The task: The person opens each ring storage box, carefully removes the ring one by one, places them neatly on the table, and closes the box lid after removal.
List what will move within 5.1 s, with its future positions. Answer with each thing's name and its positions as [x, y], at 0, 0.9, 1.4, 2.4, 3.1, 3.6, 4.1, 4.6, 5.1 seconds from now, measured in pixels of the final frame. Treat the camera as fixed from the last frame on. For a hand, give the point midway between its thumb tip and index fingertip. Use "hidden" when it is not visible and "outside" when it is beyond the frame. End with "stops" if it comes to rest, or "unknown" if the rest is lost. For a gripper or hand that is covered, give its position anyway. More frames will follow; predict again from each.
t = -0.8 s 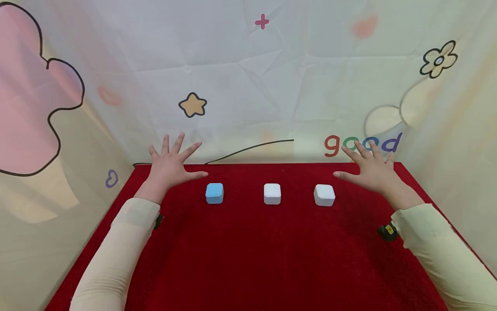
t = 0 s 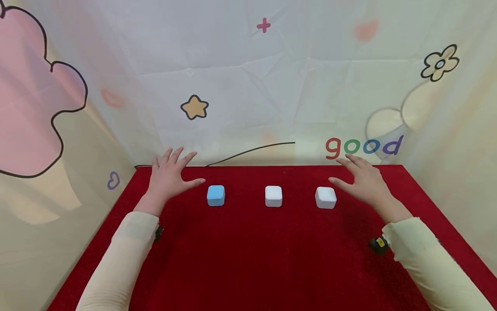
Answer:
left hand: [204, 165] [203, 183] [207, 188] [208, 191] [212, 191] [214, 191] stops
right hand: [331, 169] [313, 179] [295, 182] [270, 184] [257, 184] [250, 184] [244, 185] [238, 186] [234, 185]

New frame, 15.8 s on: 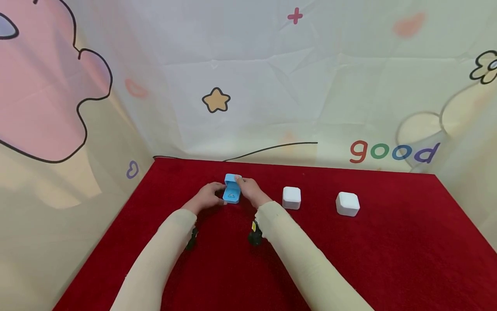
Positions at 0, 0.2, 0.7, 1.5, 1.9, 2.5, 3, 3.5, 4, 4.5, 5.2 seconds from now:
right hand: [241, 177] [241, 176] [242, 177] [244, 177] [246, 176] [249, 179] [249, 182] [244, 187] [240, 190] stops

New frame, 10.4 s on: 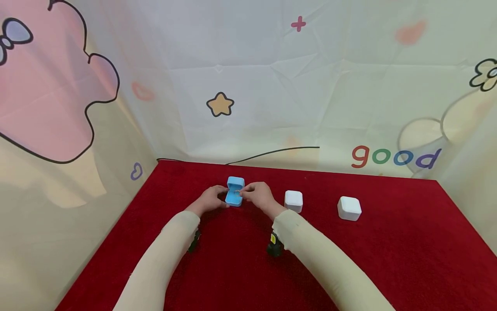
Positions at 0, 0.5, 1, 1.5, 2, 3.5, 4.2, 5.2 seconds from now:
thin metal ring: [237, 193] [236, 196] [235, 200] [232, 205] [230, 210] [225, 219] [223, 222] [223, 227]
right hand: [243, 191] [243, 192] [242, 197] [239, 202] [236, 206] [233, 214] [231, 218] [230, 221]

